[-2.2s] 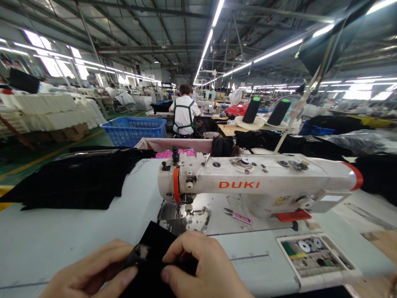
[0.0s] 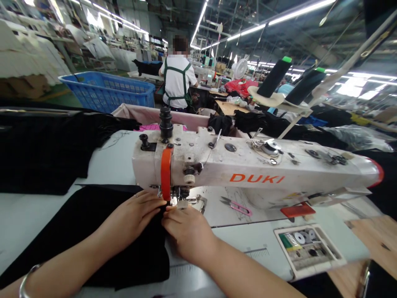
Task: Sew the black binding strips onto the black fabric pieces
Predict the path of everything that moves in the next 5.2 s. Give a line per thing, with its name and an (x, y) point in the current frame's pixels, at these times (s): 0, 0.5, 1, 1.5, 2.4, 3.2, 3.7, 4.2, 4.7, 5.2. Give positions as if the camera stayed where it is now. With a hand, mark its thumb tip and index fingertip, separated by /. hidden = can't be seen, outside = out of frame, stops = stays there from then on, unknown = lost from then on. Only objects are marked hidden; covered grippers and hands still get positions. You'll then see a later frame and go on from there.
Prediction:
black fabric piece with zipper: (99, 236) (96, 235) (93, 236) (96, 239) (98, 239) (98, 240) (98, 238) (107, 216) (108, 214) (108, 208)
left hand: (162, 209)/(167, 201) (136, 265)/(153, 232) unknown
right hand: (168, 227)/(161, 228) (158, 270)/(153, 266) (154, 282)/(148, 272) (181, 208)/(183, 208) (162, 289)/(157, 281) (159, 293)/(159, 289) (157, 291)/(157, 293) (162, 269)/(160, 267) (163, 274)/(160, 269) (169, 260)/(163, 252)

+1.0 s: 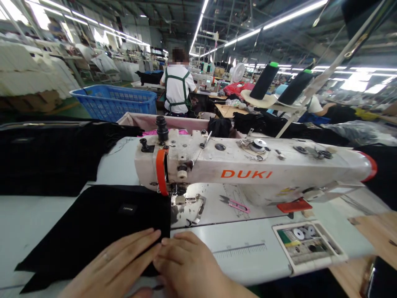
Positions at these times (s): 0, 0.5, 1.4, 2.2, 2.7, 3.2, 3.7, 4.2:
black fabric piece with zipper: (102, 232) (104, 235) (107, 234) (106, 235) (106, 234) (114, 214) (115, 212) (115, 207)
right hand: (157, 275)/(152, 265) (181, 207)/(184, 206) (163, 277)/(159, 272) (162, 284)/(162, 281) (160, 283)/(160, 285) (164, 261)/(162, 260) (165, 266)/(163, 262) (171, 254)/(165, 247)

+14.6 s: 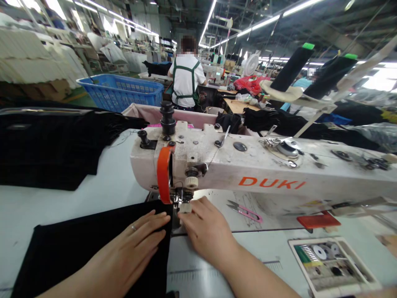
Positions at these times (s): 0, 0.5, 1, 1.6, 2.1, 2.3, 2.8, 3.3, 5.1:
black fabric piece with zipper: (93, 252) (99, 248) (102, 252) (110, 217) (113, 195) (119, 181) (113, 196) (116, 188) hidden
left hand: (148, 245)/(169, 234) (150, 271)/(169, 240) outside/(165, 268) (158, 242)/(172, 226) (159, 216)/(171, 209) (155, 212)/(165, 208) (166, 214)/(171, 214) (167, 202)/(170, 205) unknown
right hand: (185, 218)/(178, 222) (168, 267)/(177, 269) (163, 281)/(174, 272) (168, 245)/(173, 233) (178, 220)/(179, 218) (182, 210)/(186, 216) (179, 218)/(173, 222) (184, 211)/(173, 211) (187, 210)/(177, 210)

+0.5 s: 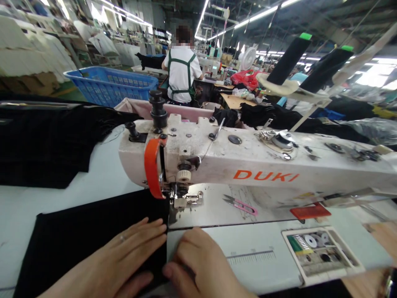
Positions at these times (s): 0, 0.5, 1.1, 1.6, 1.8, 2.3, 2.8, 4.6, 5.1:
black fabric piece with zipper: (93, 244) (96, 248) (103, 214) (106, 191) (112, 177) (106, 192) (109, 184) hidden hidden
left hand: (147, 265)/(166, 234) (144, 292)/(162, 261) (154, 237)/(168, 221) (155, 212)/(167, 204) (151, 208)/(161, 204) (162, 209)/(167, 209) (163, 197)/(167, 200) unknown
right hand: (164, 260)/(173, 262) (160, 273)/(171, 265) (165, 239)/(170, 227) (174, 214)/(175, 213) (179, 205)/(183, 211) (175, 213)/(170, 216) (180, 206)/(169, 206) (183, 205)/(173, 205) unknown

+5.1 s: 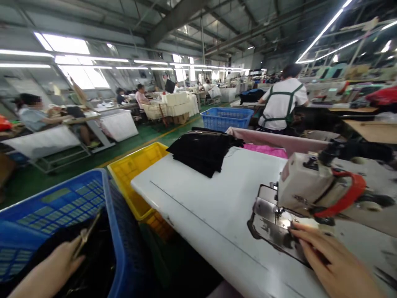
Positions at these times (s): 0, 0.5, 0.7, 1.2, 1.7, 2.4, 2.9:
black fabric piece with zipper: (203, 149) (203, 149) (203, 149) (199, 148) (218, 209) (233, 230) (290, 285)

